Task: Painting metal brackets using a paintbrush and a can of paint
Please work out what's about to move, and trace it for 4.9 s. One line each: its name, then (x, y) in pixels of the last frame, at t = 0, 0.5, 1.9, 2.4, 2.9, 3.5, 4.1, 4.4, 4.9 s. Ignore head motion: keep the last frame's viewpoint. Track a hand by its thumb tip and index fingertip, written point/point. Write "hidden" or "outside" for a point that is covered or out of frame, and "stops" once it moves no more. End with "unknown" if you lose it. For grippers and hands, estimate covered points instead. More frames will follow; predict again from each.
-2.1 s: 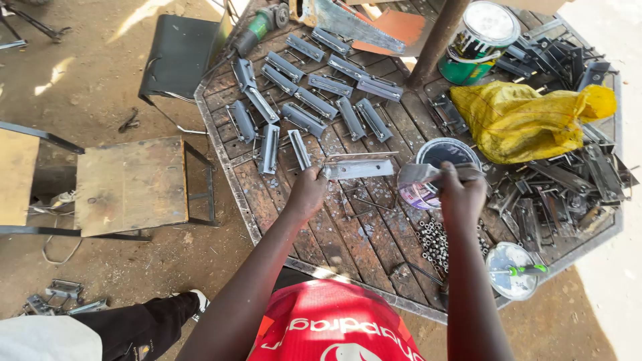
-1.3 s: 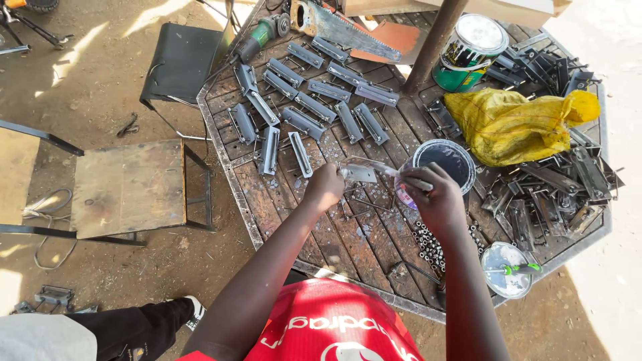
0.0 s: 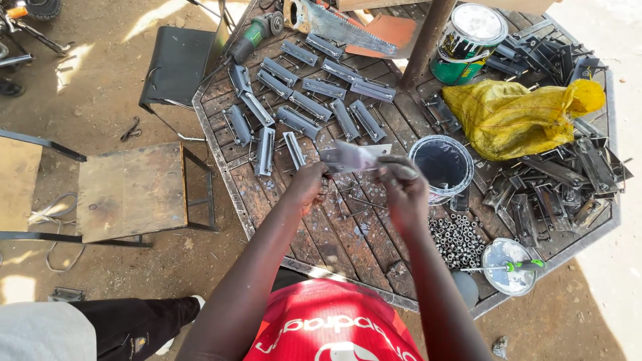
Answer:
paintbrush: (373, 161) (410, 160) (403, 145) (455, 147) (379, 144) (456, 151) (475, 172) (440, 174) (441, 180)
grey painted metal angle bracket: (356, 158) (351, 161) (357, 156) (356, 150) (362, 163) (366, 153) (370, 160) (365, 183) (362, 172)
left hand: (325, 169)/(329, 173) (323, 171)/(325, 177) (331, 160)/(337, 165) (320, 159)/(325, 157) (341, 162)/(346, 165) (332, 158)/(336, 158) (331, 175)/(332, 174) (321, 183)/(331, 177) (317, 178)/(326, 168)
right hand: (382, 171)/(379, 167) (422, 162)/(418, 163) (416, 133)/(408, 142) (481, 142)/(474, 148) (402, 145)/(394, 142) (486, 151)/(478, 157) (498, 170)/(493, 174) (464, 173)/(462, 176) (456, 178)/(451, 180)

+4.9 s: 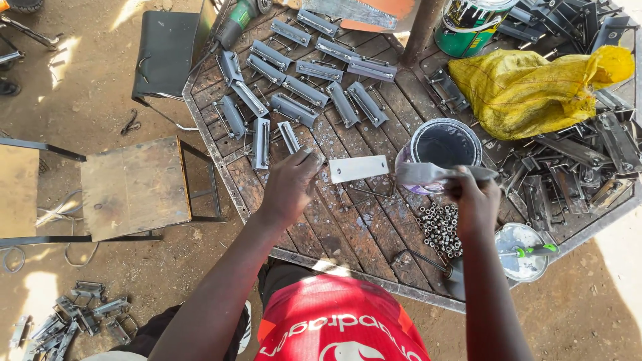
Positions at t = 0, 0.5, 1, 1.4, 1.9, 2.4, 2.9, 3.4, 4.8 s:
paintbrush: (444, 174) (443, 180) (392, 181) (483, 100) (404, 157) (475, 146) (463, 153) stops
grey painted metal angle bracket: (358, 168) (330, 149) (348, 139) (361, 140) (365, 142) (360, 148) (362, 145) (371, 158) (349, 162)
left hand: (311, 177)/(319, 167) (316, 186)/(314, 189) (330, 181)/(325, 182) (331, 180)/(328, 186) (343, 182)/(340, 184) (341, 179)/(339, 185) (348, 171)/(348, 179) (348, 169)/(358, 179) (347, 162)/(348, 162)
right hand: (462, 169)/(456, 170) (455, 190)/(451, 184) (402, 191)/(405, 180) (499, 118)/(511, 110) (433, 162)/(432, 157) (470, 166)/(474, 149) (438, 183)/(452, 157) (360, 179)/(364, 179) (356, 172)/(359, 168)

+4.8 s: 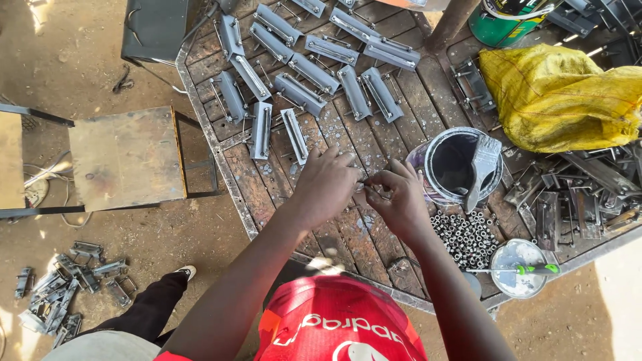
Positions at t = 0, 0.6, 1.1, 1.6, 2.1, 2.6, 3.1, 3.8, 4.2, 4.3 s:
grey painted metal angle bracket: (358, 180) (326, 182) (316, 181) (327, 168) (329, 168) (329, 171) (332, 175) (326, 178) stops
narrow metal strip with two long bolts: hidden hidden (354, 182) (378, 167) (368, 165) (362, 173) (361, 174) (357, 178) stops
left hand: (356, 184)/(356, 182) (295, 188)/(299, 196) (290, 201)/(296, 200) (302, 193)/(307, 188) (301, 198)/(308, 191) (299, 200)/(305, 193) (292, 201)/(299, 198) stops
right hand: (364, 190)/(368, 186) (368, 208)/(367, 203) (351, 205)/(356, 200) (375, 185)/(375, 178) (364, 180)/(366, 172) (357, 184)/(358, 179) (358, 185)/(359, 180) (355, 188)/(357, 183) stops

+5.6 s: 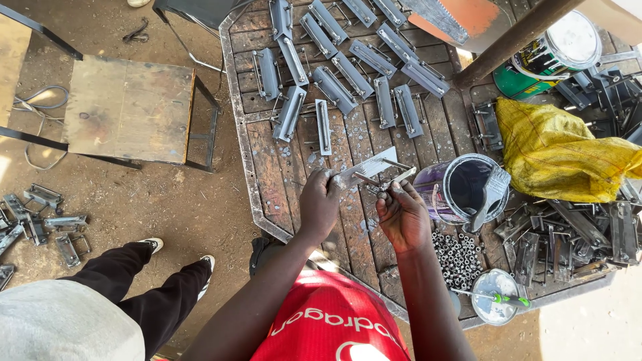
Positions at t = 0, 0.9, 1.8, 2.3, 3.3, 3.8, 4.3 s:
grey painted metal angle bracket: (366, 167) (367, 170) (372, 177) (357, 184) (398, 172) (429, 154) (418, 158)
narrow metal strip with two long bolts: (398, 178) (400, 179) (394, 187) (368, 186) (403, 180) (437, 162) (425, 165)
left hand: (332, 177)/(335, 185) (337, 176)/(341, 183) (341, 179)/(344, 180) (324, 193)/(330, 190) (360, 167)/(366, 171) (395, 150)/(397, 151) (383, 156)/(385, 162)
right hand: (395, 187)/(397, 184) (397, 186)/(392, 182) (393, 188)/(404, 188) (423, 196)/(418, 200) (461, 245)/(456, 247) (483, 216)/(488, 222) (562, 231)/(536, 219)

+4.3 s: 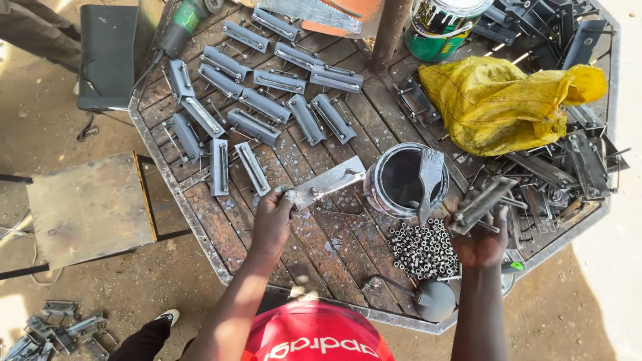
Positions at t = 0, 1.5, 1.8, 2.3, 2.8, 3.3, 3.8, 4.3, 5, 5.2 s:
grey painted metal angle bracket: (327, 182) (294, 238) (290, 238) (291, 234) (293, 235) (294, 237) (292, 236) (297, 237) (350, 253) (350, 253)
narrow metal strip with two long bolts: (337, 186) (307, 230) (305, 228) (300, 216) (303, 221) (303, 231) (297, 229) (305, 230) hidden hidden
dark unpainted metal angle bracket: (483, 205) (360, 242) (346, 240) (327, 236) (332, 206) (352, 225) (316, 239) (309, 253) (265, 246) (266, 239)
left hand: (290, 194)/(297, 197) (267, 250)/(271, 248) (266, 246)/(267, 251) (265, 240)/(266, 244) (267, 242)/(268, 246) (268, 245)/(271, 247) (265, 246)/(267, 249) (276, 245)/(276, 248) (248, 243)/(256, 247) (246, 238)/(250, 244)
right hand: (503, 200)/(476, 194) (344, 260)/(355, 252) (336, 258)/(344, 247) (319, 248)/(327, 242) (316, 223)/(329, 211) (342, 224)/(350, 222) (301, 260)/(313, 248) (304, 269)/(314, 260) (280, 226)/(261, 219) (278, 236)/(278, 229)

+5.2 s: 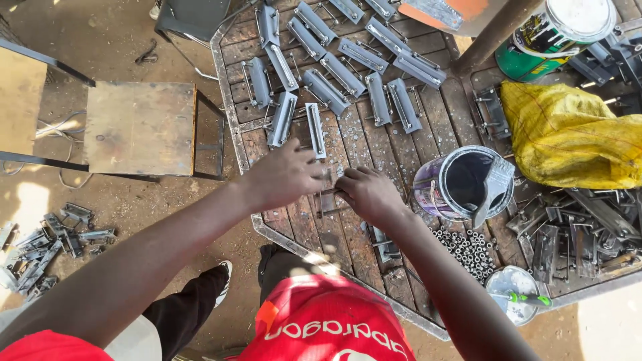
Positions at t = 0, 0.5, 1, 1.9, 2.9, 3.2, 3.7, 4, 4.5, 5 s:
paintbrush: (494, 189) (494, 189) (494, 189) (493, 190) (503, 178) (509, 194) (448, 191) (450, 186) (443, 194) (471, 176)
dark unpainted metal angle bracket: (328, 193) (352, 173) (349, 178) (341, 169) (359, 168) (386, 176) (400, 178) (397, 177) (399, 178) (388, 183)
left hand: (314, 184)/(314, 191) (351, 196)/(356, 210) (356, 188)/(357, 198) (349, 167)/(317, 178) (360, 155)/(335, 167) (387, 176)/(354, 160) (401, 170)/(376, 155) (394, 170)/(371, 161) (386, 162)/(371, 158) (384, 180)/(364, 163)
right hand: (338, 194)/(339, 188) (358, 182)/(362, 188) (349, 199)/(354, 199) (486, 225)/(480, 203) (510, 180)/(516, 174) (525, 203)/(526, 200) (450, 202)/(450, 198) (454, 200)/(456, 192) (449, 208)/(449, 202) (468, 179)/(469, 172)

